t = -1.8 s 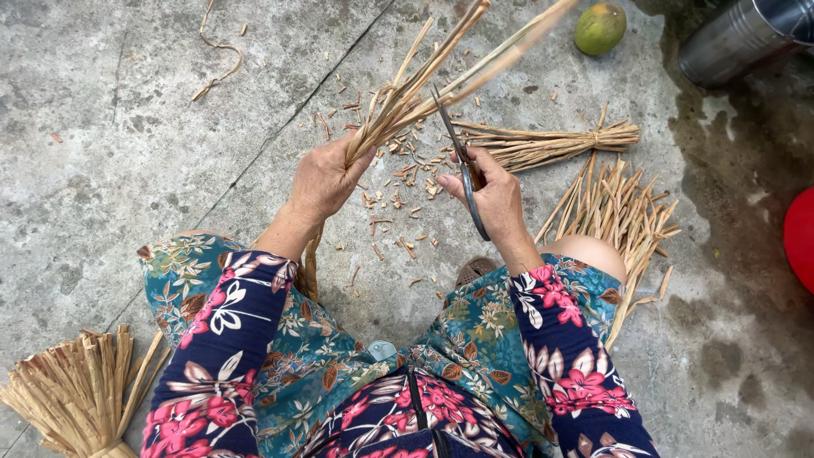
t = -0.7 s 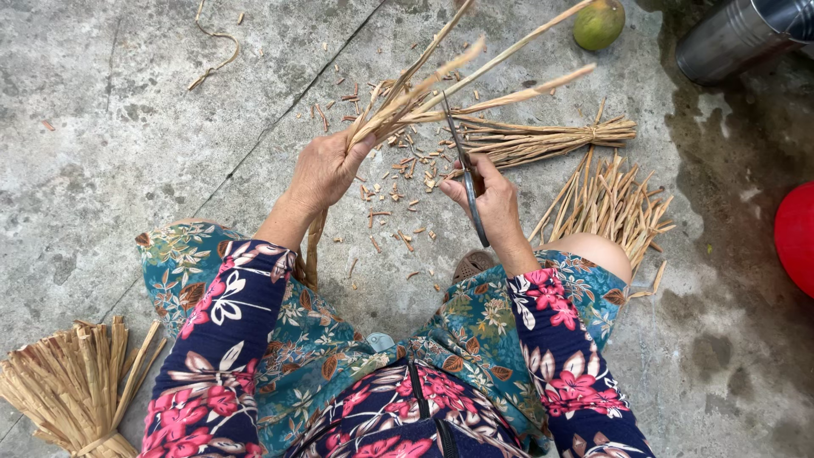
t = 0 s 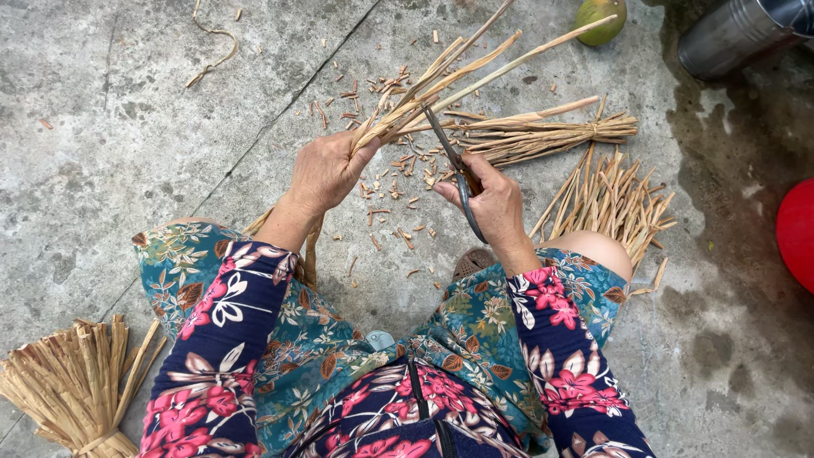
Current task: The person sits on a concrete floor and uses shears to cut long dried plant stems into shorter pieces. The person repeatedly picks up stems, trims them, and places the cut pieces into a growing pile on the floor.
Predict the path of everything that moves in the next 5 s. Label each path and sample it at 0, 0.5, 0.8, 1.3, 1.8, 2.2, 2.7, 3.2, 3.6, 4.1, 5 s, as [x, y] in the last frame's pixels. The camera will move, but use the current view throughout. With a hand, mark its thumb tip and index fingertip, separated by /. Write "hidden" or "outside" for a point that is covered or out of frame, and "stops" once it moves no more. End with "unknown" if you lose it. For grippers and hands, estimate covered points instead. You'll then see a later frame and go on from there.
metal shears: [458, 170] [458, 175] [459, 179] [474, 170] [455, 190] [459, 181] [535, 161] [576, 152] [549, 160] [579, 140] [548, 155]
handful of long dried stems: [366, 135] [364, 134] [364, 143] [360, 138] [364, 160] [369, 157] [355, 157] [341, 147] [314, 144] [313, 165] [310, 145]
left hand: [376, 143]/[371, 145] [374, 144]/[372, 135] [378, 149]/[375, 131] [371, 143]/[370, 131] [379, 173]/[381, 142] [380, 167]/[385, 143] [361, 167]/[365, 143] [352, 158]/[353, 143] [322, 150]/[318, 151] [319, 172]/[317, 167] [317, 151]/[308, 158]
right hand: [434, 189]/[459, 165] [434, 192]/[450, 176] [434, 192]/[450, 176] [452, 186]/[450, 181] [455, 197]/[437, 203] [445, 194]/[442, 196] [509, 173]/[517, 155] [545, 154]/[547, 151] [528, 156]/[529, 148] [550, 140]/[552, 139] [514, 158]/[522, 156]

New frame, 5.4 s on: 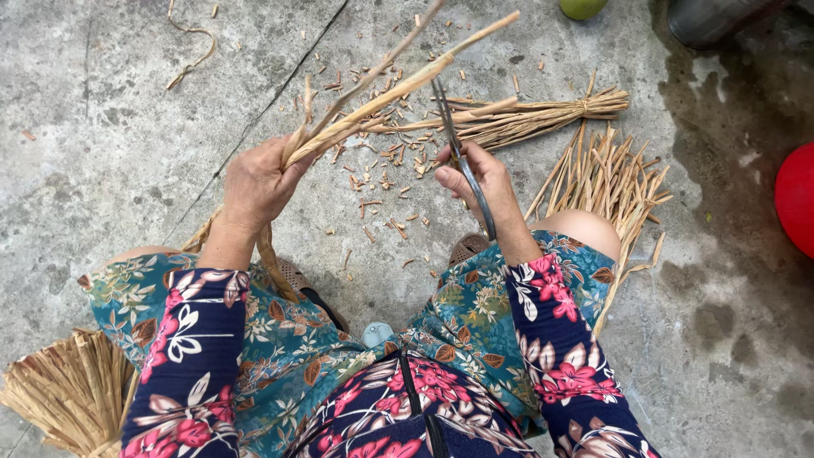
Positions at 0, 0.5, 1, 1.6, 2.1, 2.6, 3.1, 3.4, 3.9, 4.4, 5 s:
metal shears: [459, 155] [514, 137] [397, 189] [521, 173] [603, 287] [570, 297] [607, 324] [592, 318] [598, 324] [704, 287] outside
handful of long dried stems: [300, 150] [282, 121] [324, 135] [500, 145] [608, 257] hidden hidden hidden hidden hidden hidden
small bundle of dried stems: [534, 118] [534, 118] [534, 118] [534, 118] [534, 118] [534, 118] [534, 118] [562, 93] [596, 79] [644, 65] [765, 88]
thin dried binding strand: [586, 106] [586, 106] [586, 106] hidden hidden hidden hidden hidden hidden hidden [690, 135]
left hand: [314, 152]/[308, 145] [304, 126]/[296, 119] [302, 77]/[321, 80] [342, 80]/[357, 75] [348, 100]/[357, 97] [469, 83]/[467, 75] [455, 146]/[449, 130] [473, 174]/[473, 132] [496, 159]/[498, 155] [579, 90]/[607, 97] [519, 101]/[552, 86]
right hand: [439, 173]/[443, 158] [489, 139]/[487, 139] [364, 224]/[384, 158] [489, 179]/[492, 145] [584, 283]/[600, 290] [552, 302]/[579, 307] [587, 319]/[618, 319] [571, 313]/[601, 313] [579, 321]/[601, 320] [665, 281]/[697, 278] [785, 296]/outside

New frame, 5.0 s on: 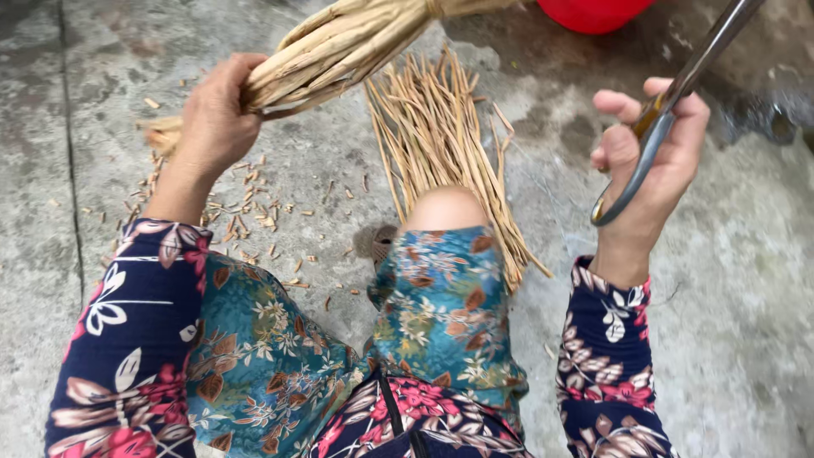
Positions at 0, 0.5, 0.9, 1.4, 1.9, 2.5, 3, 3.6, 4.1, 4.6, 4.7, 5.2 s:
metal shears: [661, 114] [536, 163] [477, 185] [471, 136] [378, 120] [389, 145] [415, 141] [420, 130] [648, 144] [663, 292] [629, 317] [596, 314]
small bundle of dried stems: [337, 53] [362, 113] [408, 105] [336, 95] [310, 101] [289, 114] [255, 108] [221, 119] [100, 119] [380, 109] [415, 123] hidden
thin dried binding strand: [434, 8] [474, 161] [460, 181] [374, 104] [361, 122] [342, 158] [351, 175] [360, 156] [490, 147] [584, 231] [581, 277] [474, 215]
left hand: [257, 101]/[269, 63] [273, 108]/[309, 84] [299, 99]/[305, 51] [354, 100]/[386, 78] [342, 111]/[356, 97] [318, 115]/[337, 117] [306, 116]/[303, 98] [276, 117]/[265, 85] [154, 84]/[148, 85] [366, 83]/[361, 82] [424, 125]/[423, 123] [461, 260]/[429, 254]
right hand: [610, 126]/[649, 102] [501, 188]/[550, 140] [451, 202]/[479, 170] [430, 155]/[457, 104] [354, 147]/[377, 109] [368, 179]/[371, 148] [381, 184]/[384, 148] [391, 170]/[391, 138] [583, 177]/[603, 143] [631, 289]/[651, 277] [602, 314]/[617, 304] [573, 313]/[595, 312]

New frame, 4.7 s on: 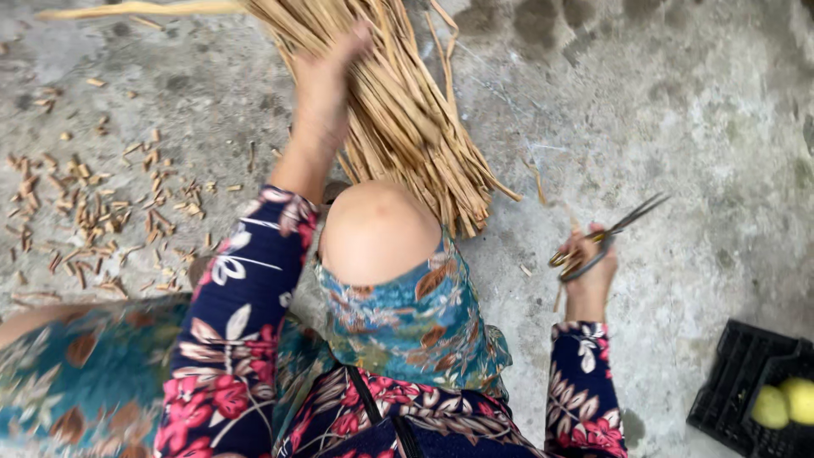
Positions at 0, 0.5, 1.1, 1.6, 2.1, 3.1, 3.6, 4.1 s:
metal shears: [604, 239] [570, 234] [473, 140] [440, 170] hidden hidden hidden [566, 110]
large pile of loose dried stems: [407, 127] [407, 127] [393, 105] [365, 118] [337, 127] outside outside [340, 4]
thin dried binding strand: [560, 219] [435, 156] stops
left hand: [357, 42]/[356, 38] [427, 197]/[393, 191] [398, 174]/[357, 174] [401, 178]/[370, 180] [369, 176]/[382, 182] outside outside outside
right hand: [577, 238]/[593, 225] [547, 236]/[569, 232] [456, 138]/[476, 138] [426, 162]/[431, 160] [390, 151]/[391, 145] unknown

